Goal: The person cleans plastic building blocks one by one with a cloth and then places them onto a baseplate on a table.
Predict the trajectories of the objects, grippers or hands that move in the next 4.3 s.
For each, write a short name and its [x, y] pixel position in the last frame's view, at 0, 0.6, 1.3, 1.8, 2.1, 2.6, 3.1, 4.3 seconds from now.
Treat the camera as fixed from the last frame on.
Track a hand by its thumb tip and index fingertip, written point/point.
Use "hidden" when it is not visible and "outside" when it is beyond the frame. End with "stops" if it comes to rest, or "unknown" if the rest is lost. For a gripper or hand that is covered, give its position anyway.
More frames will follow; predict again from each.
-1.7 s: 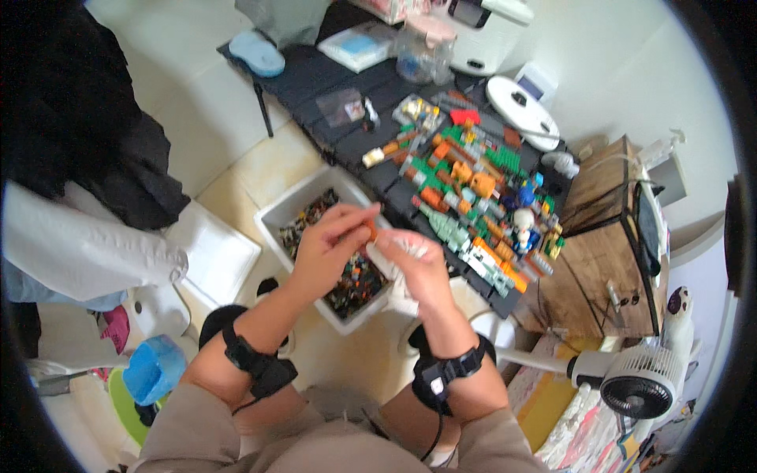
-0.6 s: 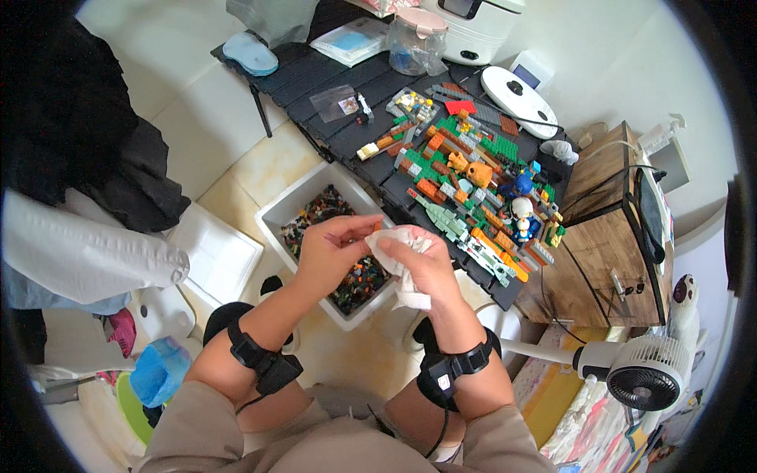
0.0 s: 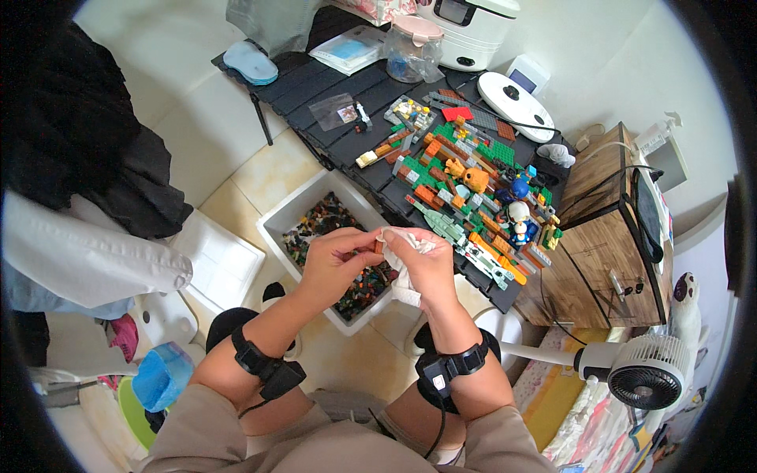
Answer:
white cloth: [405, 260] [418, 258] [382, 258] [404, 255] [385, 261] [391, 257] [394, 263] [400, 265]
left hand: [373, 255]/[382, 232] [371, 246]/[382, 231] [361, 246]/[366, 237] [361, 234]/[370, 224] [370, 242]/[375, 230] [360, 238]/[364, 229] [354, 247]/[365, 237] [366, 243]/[375, 230]
right hand: [389, 235]/[385, 232] [396, 242]/[393, 233] [376, 231]/[374, 236] [400, 220]/[385, 220] [388, 218]/[378, 231] [377, 230]/[372, 238] [368, 240]/[371, 237] [378, 245]/[379, 251]

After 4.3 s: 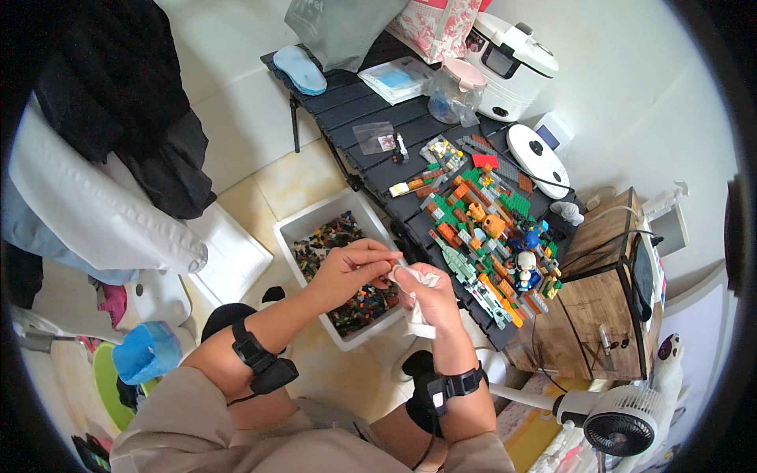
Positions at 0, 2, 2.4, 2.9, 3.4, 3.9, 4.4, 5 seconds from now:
white cloth: [415, 293] [411, 287] [405, 277] [421, 285] [414, 291] [412, 291] [404, 295] [406, 293]
left hand: [388, 268]/[398, 258] [379, 272]/[395, 257] [382, 271]/[395, 257] [392, 268]/[401, 256] [386, 277]/[394, 263] [381, 271]/[391, 257] [387, 283]/[396, 268] [394, 254]/[400, 248]
right hand: [399, 272]/[397, 278] [396, 268]/[396, 269] [397, 267]/[397, 269] [416, 254]/[405, 260] [396, 268]/[395, 276] [400, 267]/[398, 273] [390, 268]/[386, 279] [409, 261]/[392, 264]

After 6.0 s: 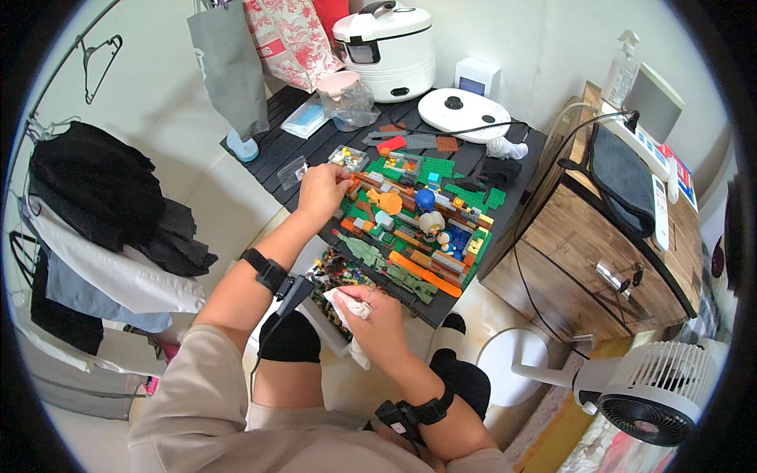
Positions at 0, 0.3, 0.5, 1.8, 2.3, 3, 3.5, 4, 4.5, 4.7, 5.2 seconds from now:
white cloth: [350, 317] [352, 314] [355, 321] [341, 306] [360, 325] [378, 327] [387, 333] [353, 324] [328, 307] [321, 307] [328, 304]
left hand: [349, 183]/[346, 178] [349, 182]/[347, 178] [350, 186]/[350, 182] [256, 224]/[255, 225] [316, 293]/[318, 291] [331, 289]/[322, 286] [334, 296]/[333, 297] [328, 289]/[325, 289] [302, 298]/[305, 285] [300, 304]/[303, 292] [308, 299]/[313, 287]
right hand: [338, 300]/[341, 291] [340, 299]/[343, 290] [340, 303]/[344, 294] [328, 296]/[336, 294] [352, 323]/[357, 320] [368, 321]/[374, 320] [376, 328]/[381, 325] [345, 322]/[347, 318] [319, 296]/[324, 293] [307, 297]/[317, 289] [309, 296]/[320, 294]

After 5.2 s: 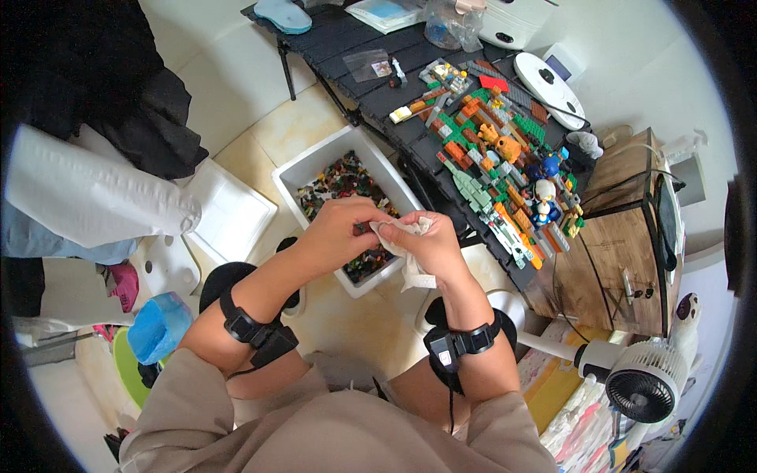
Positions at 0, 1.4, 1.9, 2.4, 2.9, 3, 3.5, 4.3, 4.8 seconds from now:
white cloth: [406, 246] [416, 232] [408, 232] [409, 231] [412, 217] [413, 218] [403, 226] [418, 217] [408, 218]
long tan-brown block: hidden [380, 199] [372, 201] [378, 209] [385, 191] [385, 188] [387, 189] stops
left hand: [378, 236]/[390, 221] [381, 209]/[382, 198] [379, 208]/[382, 197] [384, 214]/[388, 200] [382, 197]/[389, 186] [379, 196]/[385, 187] [384, 211]/[389, 200] [387, 182]/[398, 169] [381, 198]/[396, 198]
right hand: [381, 232]/[391, 231] [409, 198]/[400, 191] [401, 203]/[401, 197] [399, 207]/[401, 204] [418, 184]/[414, 184] [422, 184]/[415, 181] [404, 196]/[408, 202] [407, 194]/[412, 185] [397, 204]/[397, 188]

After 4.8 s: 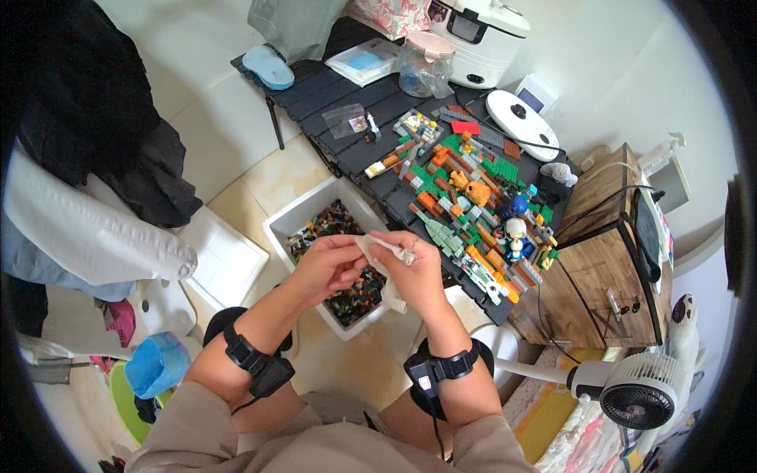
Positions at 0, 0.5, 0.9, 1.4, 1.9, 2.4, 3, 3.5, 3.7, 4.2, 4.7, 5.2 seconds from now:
white cloth: [386, 264] [385, 254] [404, 253] [384, 250] [388, 260] [389, 258] [398, 268] [389, 268] [390, 275] [397, 281] [395, 276] [400, 270]
long tan-brown block: [370, 238] [371, 237] [372, 235] [370, 237] [368, 240] [366, 241] [379, 257] [368, 232] [369, 237] [377, 240] [378, 243] [379, 246]
left hand: [360, 246]/[373, 246] [360, 240]/[371, 245] [355, 233]/[373, 231] [365, 241]/[372, 251] [359, 238]/[374, 237] [357, 235]/[376, 231] [379, 284]/[379, 233] [363, 265]/[373, 221] [360, 263]/[373, 216] [367, 269]/[381, 219] [367, 274]/[386, 234] [371, 268]/[383, 225]
right hand: [375, 252]/[374, 237] [373, 247]/[372, 230] [393, 226]/[380, 220] [383, 235]/[382, 237] [379, 238]/[377, 233] [381, 229]/[372, 224] [389, 233]/[371, 249] [377, 249]/[367, 244] [375, 260]/[369, 250] [382, 265]/[374, 257] [387, 257]/[378, 254] [389, 246]/[380, 248]

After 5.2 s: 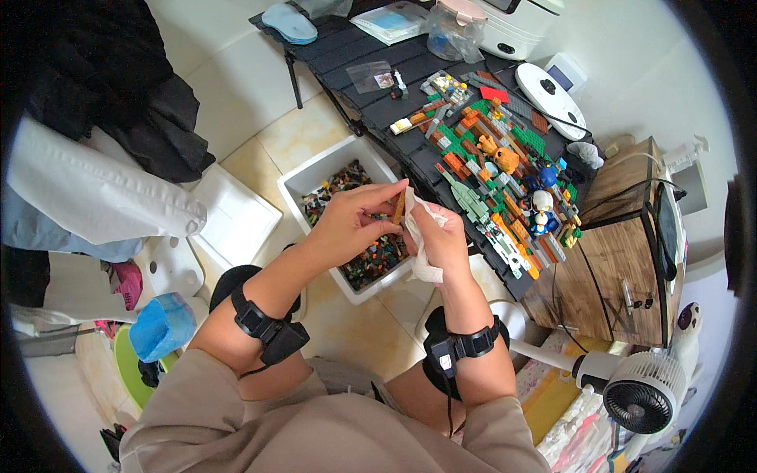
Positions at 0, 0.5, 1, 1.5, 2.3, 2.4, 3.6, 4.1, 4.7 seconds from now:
white cloth: [420, 234] [416, 240] [404, 231] [407, 225] [413, 235] [413, 235] [442, 264] [452, 267] [458, 272]
long tan-brown block: [400, 207] [397, 195] [401, 204] [406, 213] [388, 213] [386, 213] [423, 125] [459, 104] [472, 116]
left hand: [390, 229]/[406, 185] [387, 222]/[401, 176] [387, 230]/[408, 193] [388, 243]/[411, 204] [384, 226]/[395, 207] [383, 222]/[395, 204] [418, 140]/[419, 122] [453, 108]/[449, 101] [463, 109]/[471, 108]
right hand: [411, 208]/[400, 210] [402, 221]/[393, 212] [406, 206]/[397, 208] [402, 230]/[409, 210] [399, 214]/[400, 225] [398, 213]/[399, 224] [427, 239]/[424, 242] [443, 244]/[438, 246] [451, 250]/[447, 251]

